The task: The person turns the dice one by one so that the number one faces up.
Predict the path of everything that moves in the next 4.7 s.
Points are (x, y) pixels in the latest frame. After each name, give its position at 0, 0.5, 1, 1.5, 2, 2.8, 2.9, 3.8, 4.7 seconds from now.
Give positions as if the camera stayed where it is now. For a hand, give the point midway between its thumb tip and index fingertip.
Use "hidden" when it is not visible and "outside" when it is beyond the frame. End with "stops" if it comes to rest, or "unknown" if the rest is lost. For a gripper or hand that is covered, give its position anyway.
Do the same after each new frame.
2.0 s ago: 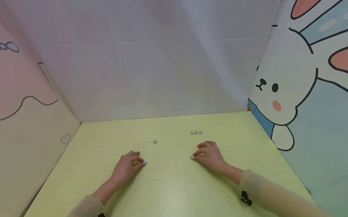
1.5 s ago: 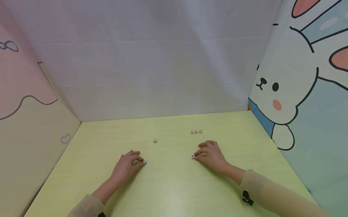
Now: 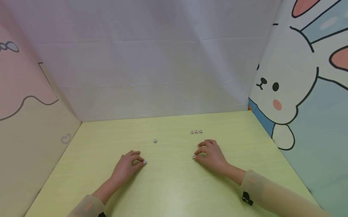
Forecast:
small white die: (194, 157) (194, 157) (194, 157) (199, 149) (207, 137) (210, 125) (210, 124) (207, 129) (206, 130)
right hand: (194, 157) (194, 157) (194, 158) (199, 150) (207, 138) (211, 126) (210, 125) (206, 129) (206, 130)

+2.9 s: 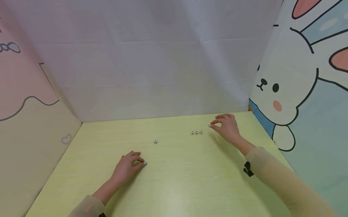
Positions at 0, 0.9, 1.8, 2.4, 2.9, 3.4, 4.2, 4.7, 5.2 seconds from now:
small white die: (210, 125) (207, 130) stops
right hand: (210, 126) (206, 130) (206, 130) (208, 129) (209, 129) (209, 131) (204, 145) (200, 154) (192, 152)

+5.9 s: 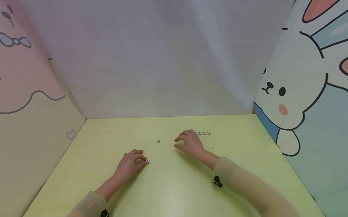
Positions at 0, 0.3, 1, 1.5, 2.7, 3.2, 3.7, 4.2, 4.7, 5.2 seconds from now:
small white die: (158, 140) (158, 140) (158, 140) (158, 140) (169, 138) (183, 142) (195, 151) (195, 160) stops
right hand: (174, 144) (168, 142) (159, 140) (159, 140) (169, 138) (183, 143) (196, 152) (196, 161) stops

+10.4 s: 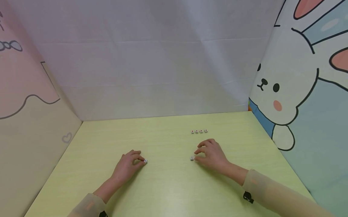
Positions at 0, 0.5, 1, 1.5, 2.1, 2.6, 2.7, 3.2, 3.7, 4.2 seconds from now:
small white die: (192, 159) (192, 157) (192, 157) (192, 158) (192, 158) (191, 151) (191, 150) (189, 145) (189, 148) (189, 157)
right hand: (194, 157) (193, 157) (192, 157) (192, 159) (191, 159) (191, 152) (191, 151) (190, 147) (189, 149) (190, 158)

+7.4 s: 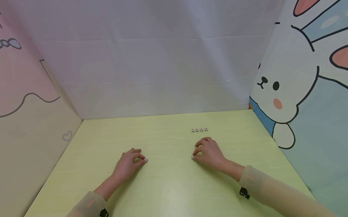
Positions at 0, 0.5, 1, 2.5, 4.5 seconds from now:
small white die: (192, 157) (193, 157) (188, 148) (189, 158) (192, 159)
right hand: (193, 158) (193, 158) (189, 149) (190, 159) (192, 160)

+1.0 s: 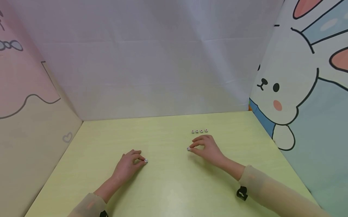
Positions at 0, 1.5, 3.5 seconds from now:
small white die: (189, 149) (190, 159) (192, 160)
right hand: (189, 150) (190, 160) (192, 161)

